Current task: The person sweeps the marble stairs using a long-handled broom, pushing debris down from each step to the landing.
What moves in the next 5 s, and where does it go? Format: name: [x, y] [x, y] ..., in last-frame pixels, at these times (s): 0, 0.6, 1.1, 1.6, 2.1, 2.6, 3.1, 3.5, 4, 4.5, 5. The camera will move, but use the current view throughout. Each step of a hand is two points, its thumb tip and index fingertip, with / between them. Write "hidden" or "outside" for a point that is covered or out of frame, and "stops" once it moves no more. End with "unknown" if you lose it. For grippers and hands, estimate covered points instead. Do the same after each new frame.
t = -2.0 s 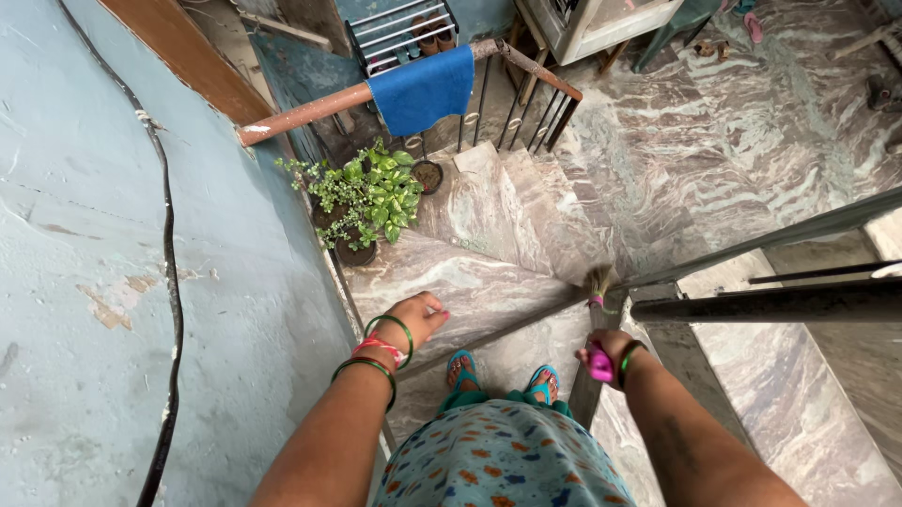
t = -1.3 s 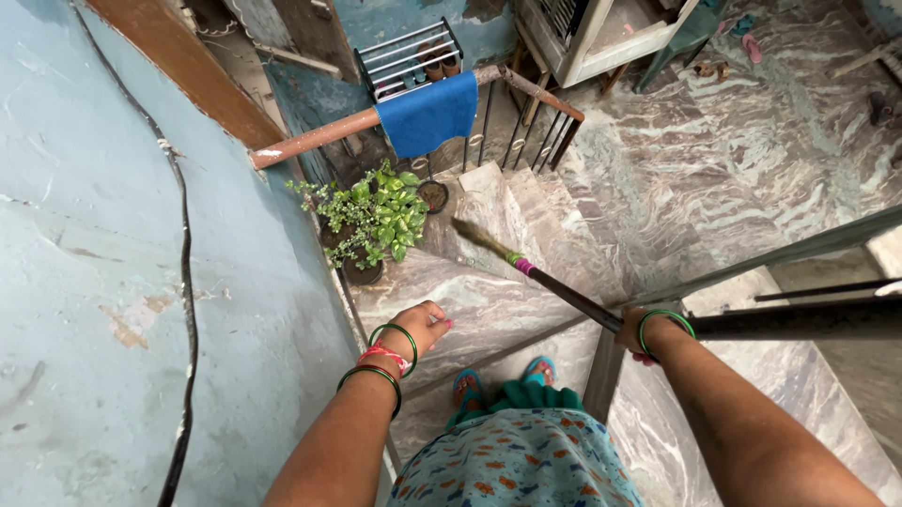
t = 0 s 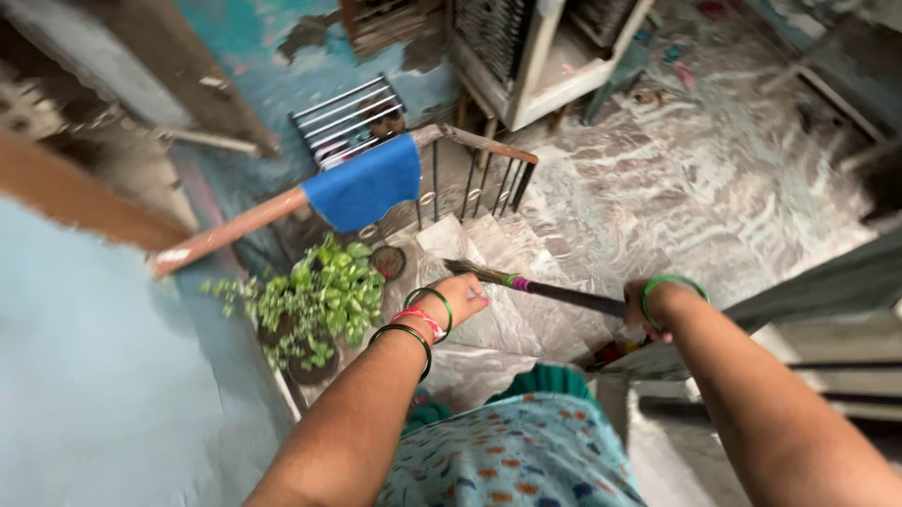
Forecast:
grass broom with black and pink handle: [550, 292] [494, 280] [481, 271] [472, 254] [469, 247] [490, 244] [532, 252] [509, 273] [490, 274] [504, 268] [483, 270]
left hand: [484, 304]/[475, 294] [406, 277]/[404, 275] [442, 280]/[442, 279] [460, 303]/[459, 305] [433, 298]/[430, 298] [434, 306]/[433, 308] [457, 309]/[455, 311] [461, 312]/[457, 314] [461, 314]/[458, 315] [466, 313]/[462, 315] [456, 318]/[452, 319]
right hand: [644, 326]/[648, 328] [555, 315]/[565, 312] [509, 306]/[517, 317] [495, 292]/[501, 292] [494, 284]/[500, 276] [528, 273]/[532, 269] [583, 271]/[570, 261] [535, 291]/[538, 281] [517, 291]/[517, 282] [540, 280]/[532, 264] [519, 281]/[506, 268]

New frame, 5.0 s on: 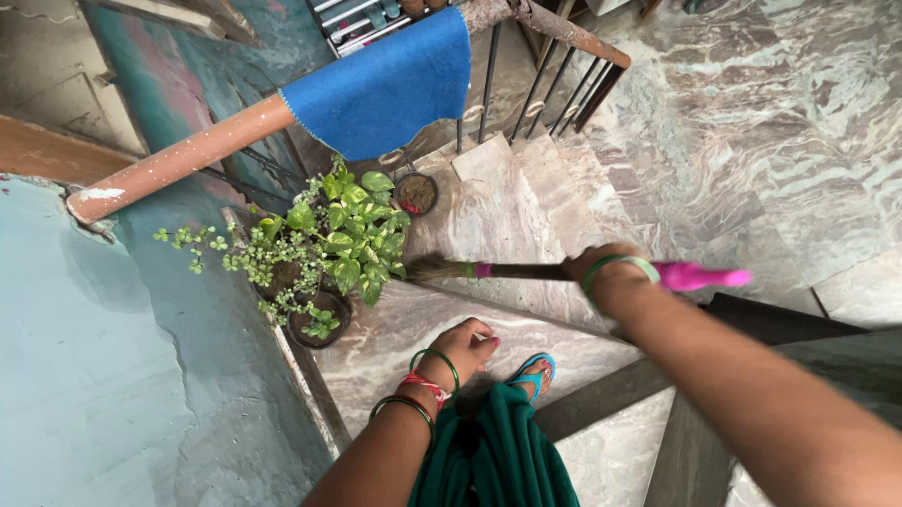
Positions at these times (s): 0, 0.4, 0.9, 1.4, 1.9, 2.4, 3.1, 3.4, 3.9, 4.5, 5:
grass broom with black and pink handle: [538, 272] [531, 263] [552, 272] [532, 305] [588, 312] [583, 317] [569, 328] [581, 329] [572, 334] [540, 328] [535, 311]
left hand: [497, 343]/[490, 339] [514, 336]/[506, 331] [496, 348]/[488, 345] [471, 334]/[463, 329] [459, 337]/[454, 332] [430, 338]/[426, 331] [418, 341]/[413, 334] [437, 335]/[433, 327] [422, 338]/[416, 331] [455, 333]/[451, 324] [456, 322]/[454, 316]
right hand: [601, 295]/[574, 267] [596, 281]/[569, 260] [615, 288]/[590, 264] [574, 326]/[581, 320] [640, 346]/[644, 335] [625, 348]/[629, 329] [606, 369]/[614, 362] [632, 387]/[641, 362] [611, 379]/[621, 366] [578, 368]/[592, 351] [573, 366]/[585, 359]

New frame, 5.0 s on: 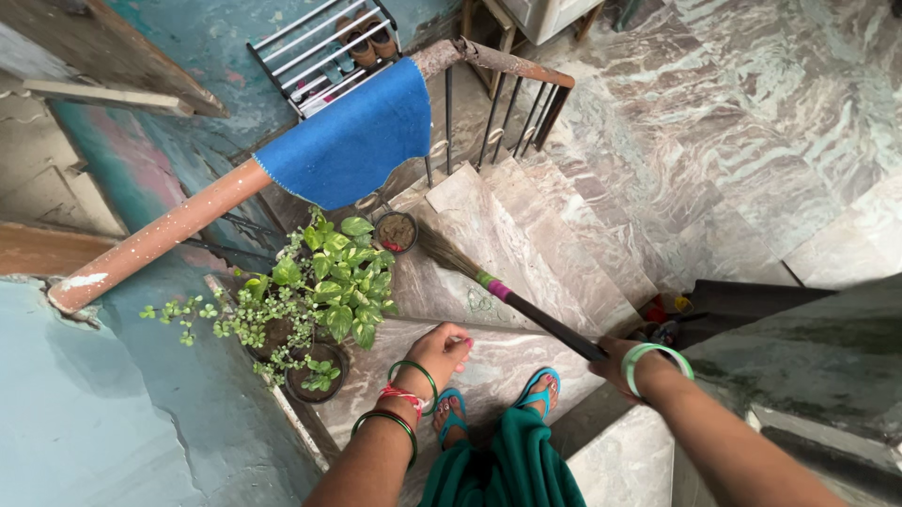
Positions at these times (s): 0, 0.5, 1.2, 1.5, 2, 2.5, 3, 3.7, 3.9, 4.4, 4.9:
grass broom with black and pink handle: [543, 320] [567, 300] [579, 263] [572, 277] [616, 266] [657, 288] [646, 316] [667, 302] [629, 324] [638, 311] [652, 309]
left hand: [469, 345]/[466, 339] [478, 296]/[485, 302] [443, 302]/[442, 301] [468, 291]/[466, 291] [512, 270]/[507, 271] [520, 270]/[515, 269] [523, 292]/[517, 291] [530, 289]/[524, 287] [527, 294]/[522, 293] [527, 296]/[522, 296] [535, 296]/[529, 295]
right hand: [590, 367]/[600, 358] [619, 357]/[627, 354] [646, 276]/[616, 251] [630, 288]/[606, 263] [675, 272]/[656, 256] [725, 294]/[698, 287] [703, 335]/[686, 319] [730, 328]/[716, 311] [672, 345]/[669, 334] [690, 343]/[690, 333] [703, 345]/[702, 346]

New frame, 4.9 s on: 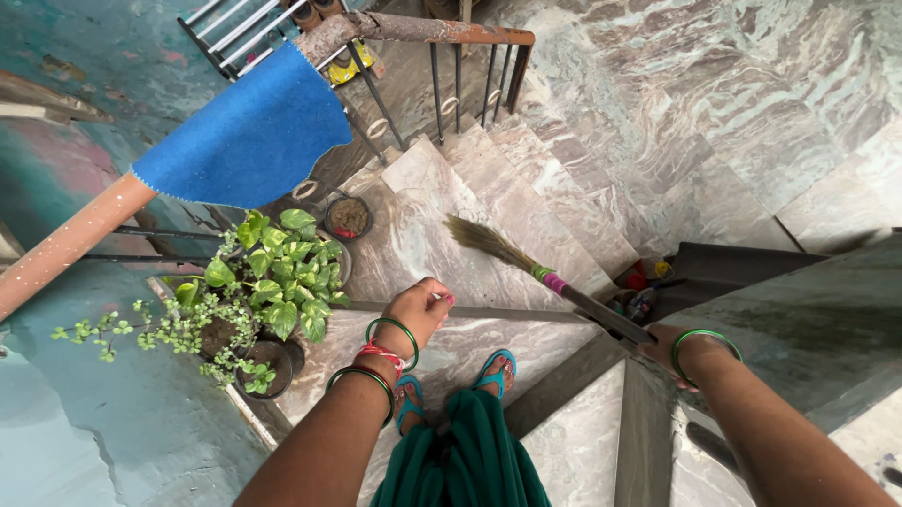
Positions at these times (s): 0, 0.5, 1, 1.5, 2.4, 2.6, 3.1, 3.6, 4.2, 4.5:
grass broom with black and pink handle: [592, 307] [609, 309] [615, 313] [627, 317] [635, 319] [646, 327] [659, 333] [636, 329] stops
left hand: [451, 302]/[448, 300] [460, 297]/[459, 295] [461, 305]/[459, 303] [467, 304]/[465, 302] [475, 304]/[472, 301] [472, 309]/[468, 306] [488, 312]/[483, 308] [472, 300]/[469, 296] [448, 290]/[445, 288] [453, 288]/[450, 283]
right hand: [640, 347]/[642, 346] [660, 351]/[669, 361] [666, 359]/[673, 364] [674, 360]/[682, 367] [687, 341]/[668, 312] [697, 343]/[677, 322] [708, 364]/[701, 343] [676, 369]/[682, 350] [663, 373]/[675, 360] [668, 380]/[679, 366]

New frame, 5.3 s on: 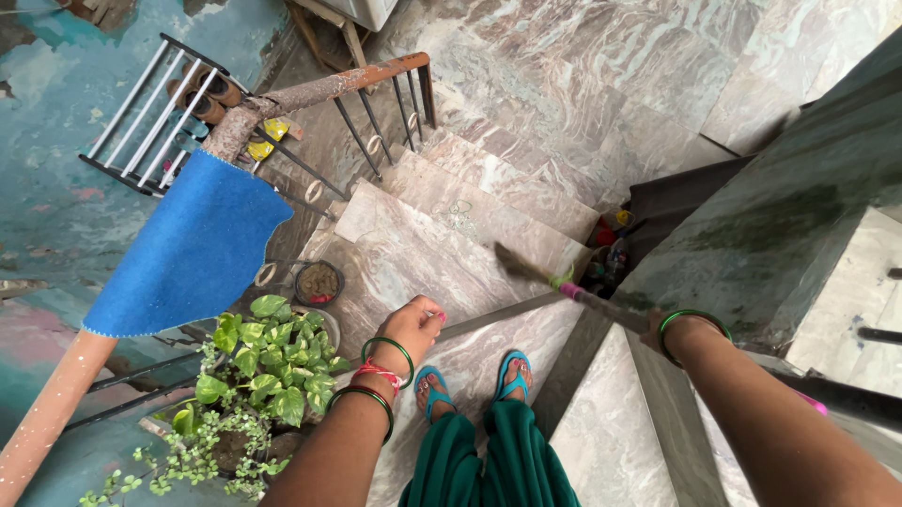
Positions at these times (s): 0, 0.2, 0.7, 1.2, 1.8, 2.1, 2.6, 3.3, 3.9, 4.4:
grass broom with black and pink handle: [609, 310] [615, 294] [506, 304] [561, 262] [504, 309] [572, 294] [631, 258] [599, 301] [617, 292] [658, 296]
left hand: [443, 318]/[438, 315] [435, 317]/[431, 315] [412, 320]/[408, 319] [402, 331]/[398, 329] [386, 327]/[383, 326] [401, 326]/[398, 323] [409, 329]/[405, 325] [404, 335]/[401, 332] [442, 319]/[437, 315] [477, 320]/[474, 316]
right hand: [645, 337]/[657, 320] [655, 327]/[666, 317] [537, 317]/[532, 304] [589, 281]/[579, 269] [522, 318]/[519, 300] [584, 300]/[590, 281] [615, 270]/[638, 247] [633, 318]/[630, 297] [658, 296]/[655, 285] [706, 318]/[688, 297]

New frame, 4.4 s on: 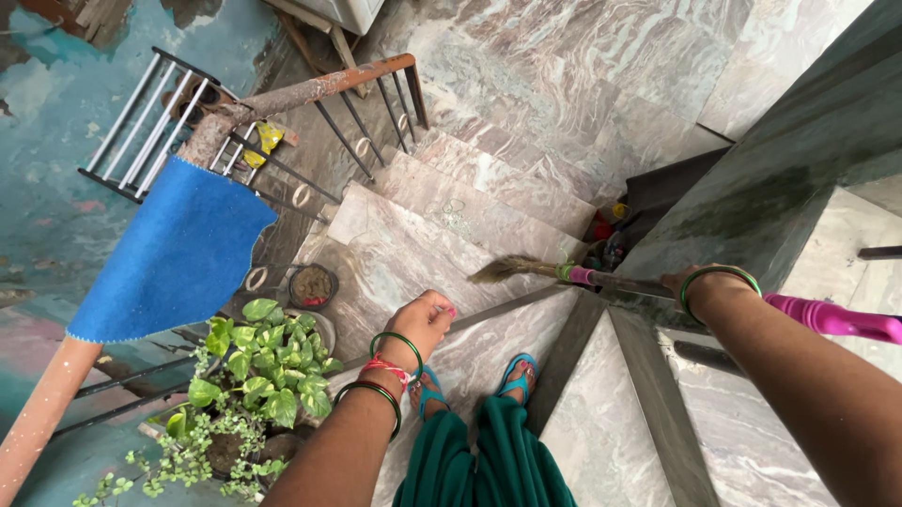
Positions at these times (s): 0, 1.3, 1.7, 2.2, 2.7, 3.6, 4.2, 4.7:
grass broom with black and pink handle: [637, 286] [612, 293] [624, 290] [632, 285] [586, 299] [599, 287] [583, 308] [550, 304]
left hand: [452, 314]/[449, 311] [449, 317]/[443, 314] [455, 317]/[451, 314] [460, 316]/[456, 313] [457, 306]/[452, 305] [445, 303]/[441, 299] [432, 305]/[430, 303] [394, 300]/[395, 296]
right hand: [683, 306]/[667, 285] [645, 314]/[626, 292] [661, 315]/[649, 290] [674, 322]/[674, 289] [634, 306]/[615, 292] [634, 321]/[637, 297] [630, 330]/[611, 303] [592, 320]/[582, 301]

